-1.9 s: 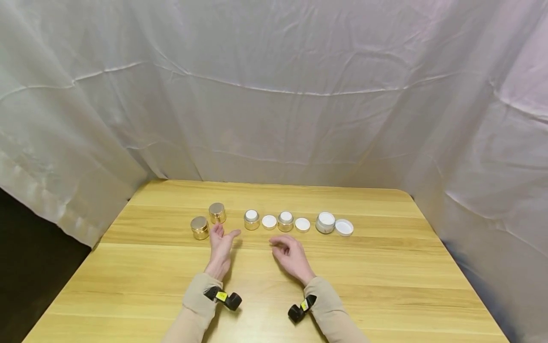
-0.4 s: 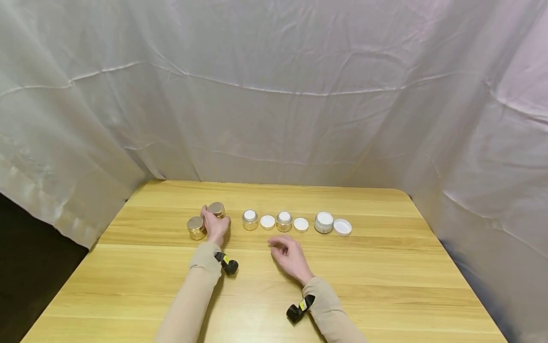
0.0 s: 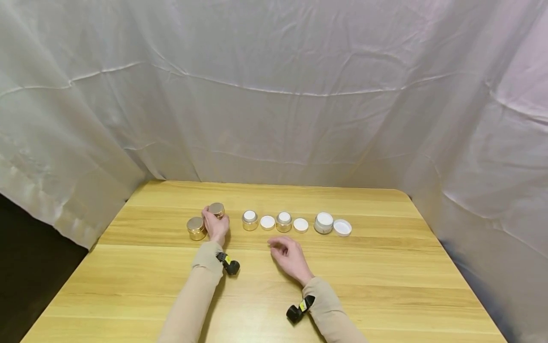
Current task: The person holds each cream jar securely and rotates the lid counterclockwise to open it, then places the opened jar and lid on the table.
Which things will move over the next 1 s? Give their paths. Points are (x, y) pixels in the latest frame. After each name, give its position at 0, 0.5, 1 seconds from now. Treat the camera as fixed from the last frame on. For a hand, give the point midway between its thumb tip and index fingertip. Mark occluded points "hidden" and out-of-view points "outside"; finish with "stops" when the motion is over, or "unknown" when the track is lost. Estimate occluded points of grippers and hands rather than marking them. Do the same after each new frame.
left hand: (218, 212) (226, 210) (230, 213)

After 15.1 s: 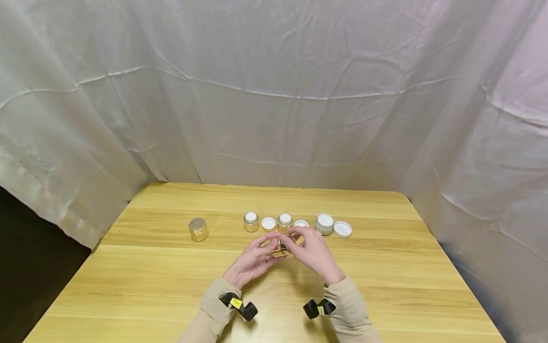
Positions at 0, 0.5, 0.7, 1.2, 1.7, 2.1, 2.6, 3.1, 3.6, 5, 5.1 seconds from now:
gold jar lid with white lining: (288, 241) (288, 241) (287, 241) (287, 241) (288, 241) (287, 241) (287, 241) (289, 241) (296, 238) (306, 245) (306, 245)
right hand: (283, 237) (281, 238) (282, 239) (282, 238) (283, 242) (282, 239) (283, 239) (288, 242) (295, 239) (307, 245) (307, 245)

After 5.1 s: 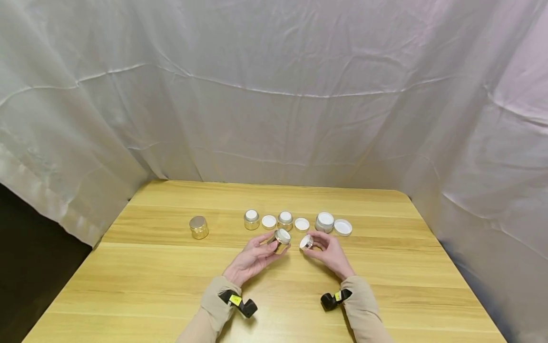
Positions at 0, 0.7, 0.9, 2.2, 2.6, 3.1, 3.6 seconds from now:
right hand: (307, 243) (307, 244) (307, 246) (309, 239) (318, 233) stops

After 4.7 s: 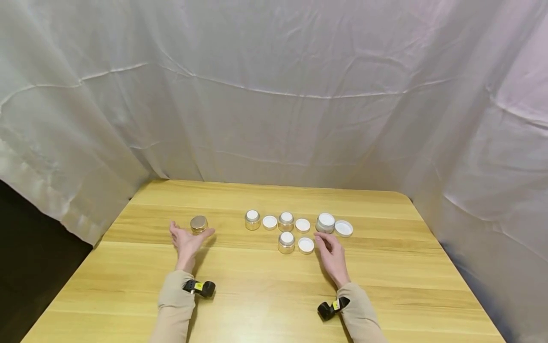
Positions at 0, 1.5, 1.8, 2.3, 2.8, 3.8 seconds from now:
gold cream jar with lid: (200, 226) (200, 223) (203, 218) (208, 212) (227, 212) (275, 237)

